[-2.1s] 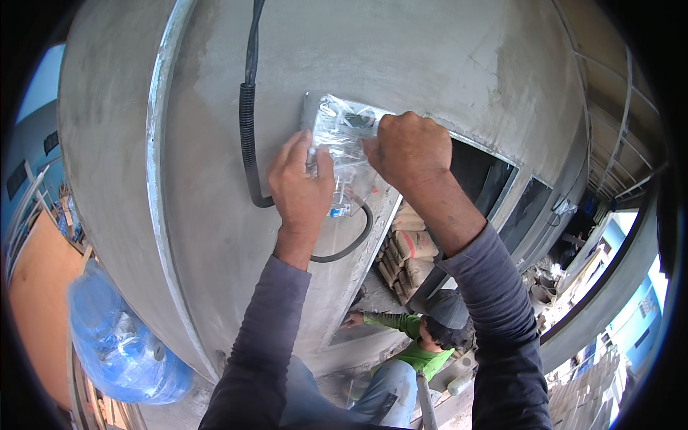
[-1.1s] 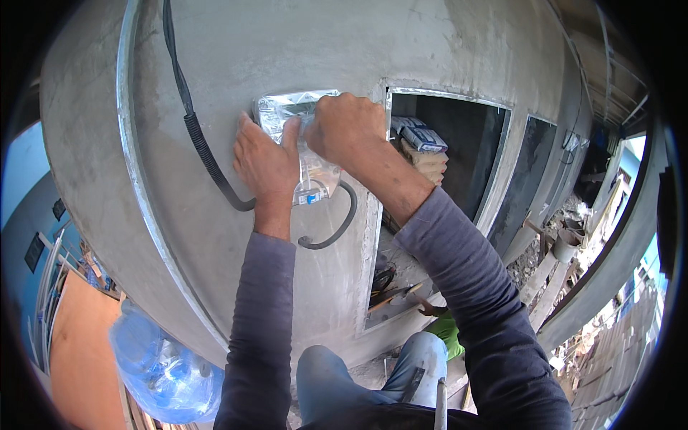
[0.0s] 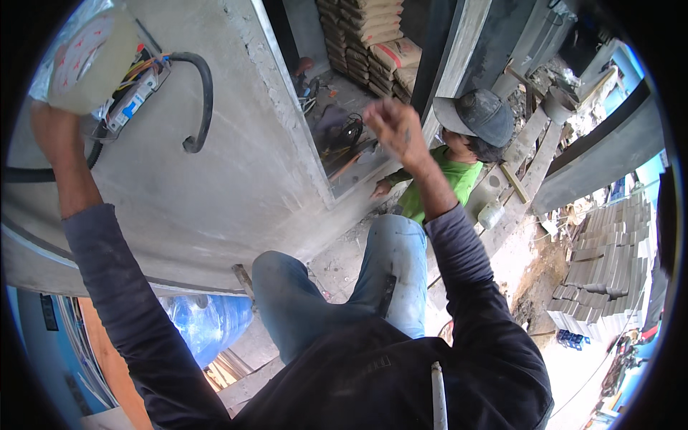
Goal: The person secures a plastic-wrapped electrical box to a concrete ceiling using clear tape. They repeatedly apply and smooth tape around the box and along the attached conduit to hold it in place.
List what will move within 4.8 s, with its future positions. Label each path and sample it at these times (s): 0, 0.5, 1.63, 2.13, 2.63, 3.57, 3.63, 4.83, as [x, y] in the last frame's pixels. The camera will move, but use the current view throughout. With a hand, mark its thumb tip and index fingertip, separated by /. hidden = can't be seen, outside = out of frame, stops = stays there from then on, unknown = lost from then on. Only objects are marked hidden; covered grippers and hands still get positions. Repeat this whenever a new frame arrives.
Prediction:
roll of clear tape: [92, 60] [92, 60] [92, 60] [92, 60] [92, 60] [92, 60] [92, 60] [112, 26]
small cutter blade: hidden hidden hidden hidden hidden [347, 104] [335, 78] hidden
left hand: [76, 70]/[61, 83] [66, 126]/[58, 128] unknown
right hand: [364, 117]/[367, 117] [389, 202]/[387, 203] [347, 202]/[345, 202] [340, 187]/[342, 188] [341, 196]/[342, 197] [343, 106]/[350, 91] [329, 83]/[336, 63] unknown

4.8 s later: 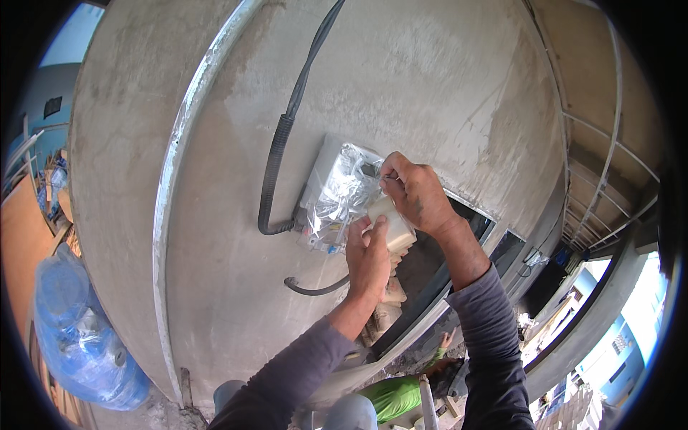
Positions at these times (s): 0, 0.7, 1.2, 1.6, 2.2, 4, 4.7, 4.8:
roll of clear tape: [392, 224] [398, 227] [393, 225] [388, 232] [385, 238] [328, 354] [352, 367] [353, 369]
left hand: [379, 215]/[376, 216] [386, 206]/[374, 213] [382, 211]/[375, 216] [373, 214]/[370, 215] [371, 213]/[371, 215] [338, 360]/[326, 326] [355, 365]/[350, 344] [357, 362]/[354, 345]
right hand: [387, 182]/[390, 174] [388, 188]/[389, 177] [391, 183]/[391, 177] [401, 179]/[403, 176] [381, 190]/[389, 189] [356, 347]/[349, 344] [352, 387]/[369, 367] [351, 391]/[373, 372]

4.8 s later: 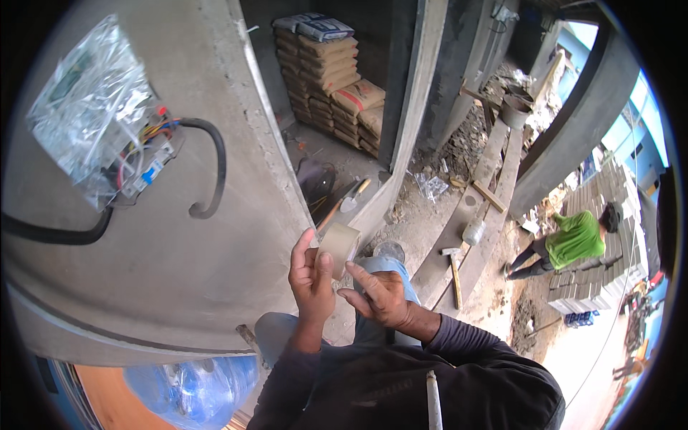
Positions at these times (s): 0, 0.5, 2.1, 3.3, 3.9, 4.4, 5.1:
roll of clear tape: [338, 249] [417, 258] hidden hidden [431, 284] [431, 284] hidden
long clear plastic sheet: hidden [428, 322] [301, 276] [318, 274] [279, 273] [263, 231] [260, 301]
left hand: [325, 254]/[310, 229] [353, 268]/[344, 254] [200, 253]/[176, 242] [167, 268]/[168, 273] [147, 252]/[146, 252] [150, 255]/[148, 255] [201, 276]/[199, 269]
right hand: [342, 293]/[347, 262] [414, 267]/[416, 266] [365, 303]/[372, 298] [422, 248]/[418, 261] [412, 308]/[413, 302] [414, 307]/[413, 299] [315, 232]/[306, 187]

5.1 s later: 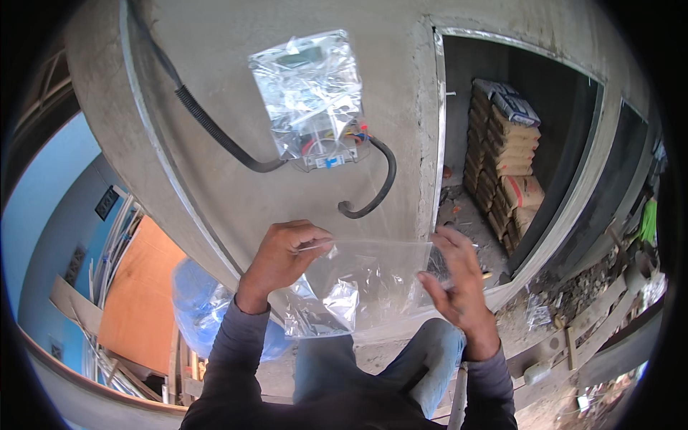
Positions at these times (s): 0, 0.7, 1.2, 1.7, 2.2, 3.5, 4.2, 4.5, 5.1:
long clear plastic sheet: [360, 285] [381, 231] [300, 85] [309, 94] [326, 86] [322, 95] [294, 97] [324, 144] [350, 146]
left hand: [326, 246]/[328, 240] [256, 201]/[266, 207] [232, 124]/[247, 115] [266, 132]/[273, 131] [279, 151]/[285, 152] [247, 183]/[257, 183] [236, 190]/[234, 190] [262, 212]/[264, 212] [274, 211]/[275, 208]
right hand: [426, 273]/[441, 237] [398, 140]/[421, 152] [245, 55]/[266, 32] [264, 71]/[275, 52] [273, 41]/[291, 25] [278, 9]/outside [261, 8]/outside [282, 15]/[287, 4] [247, 154]/[236, 84]

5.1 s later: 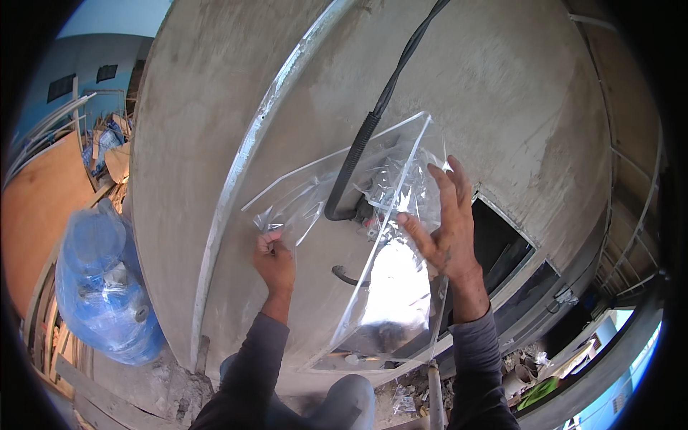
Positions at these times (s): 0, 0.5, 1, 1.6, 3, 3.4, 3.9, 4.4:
long clear plastic sheet: [382, 226] [361, 198] [412, 124] [410, 130] [322, 128] [322, 154] [308, 139] [316, 137]
left hand: [279, 239]/[280, 236] [298, 236]/[275, 220] [277, 219]/[278, 208] [315, 260]/[316, 263] [274, 245]/[256, 233] [303, 273]/[285, 259] [300, 253]/[298, 256] [304, 255]/[300, 253]
right hand: [404, 215]/[435, 169] [403, 253]/[400, 247] [535, 51]/[522, 47] [496, 62]/[489, 61] [446, 26]/[429, 28] [447, 28]/[430, 26] [444, 8]/[429, 6] [429, 13]/[429, 15]

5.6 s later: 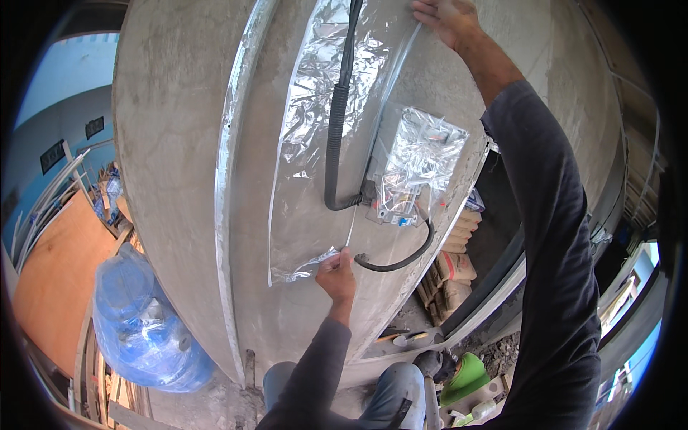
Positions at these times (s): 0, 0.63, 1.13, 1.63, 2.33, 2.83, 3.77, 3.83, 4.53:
long clear plastic sheet: [328, 129] [377, 118] [399, 149] [378, 148] [355, 149] [352, 152] [363, 178] [365, 181] [370, 186]
left hand: [345, 250]/[341, 255] [354, 252]/[351, 251] [359, 248]/[357, 247] [362, 240]/[357, 240] [362, 232]/[358, 235] [360, 224]/[354, 223] [375, 229]/[370, 231] [378, 229]/[373, 231] [357, 227]/[363, 232]
right hand: outside [504, 121]/[501, 118] [445, 204]/[451, 211] [419, 236]/[421, 228] [366, 239]/[368, 234] [362, 239]/[359, 237] [392, 294]/[382, 298] [392, 285]/[379, 289] [380, 229]/[380, 237]

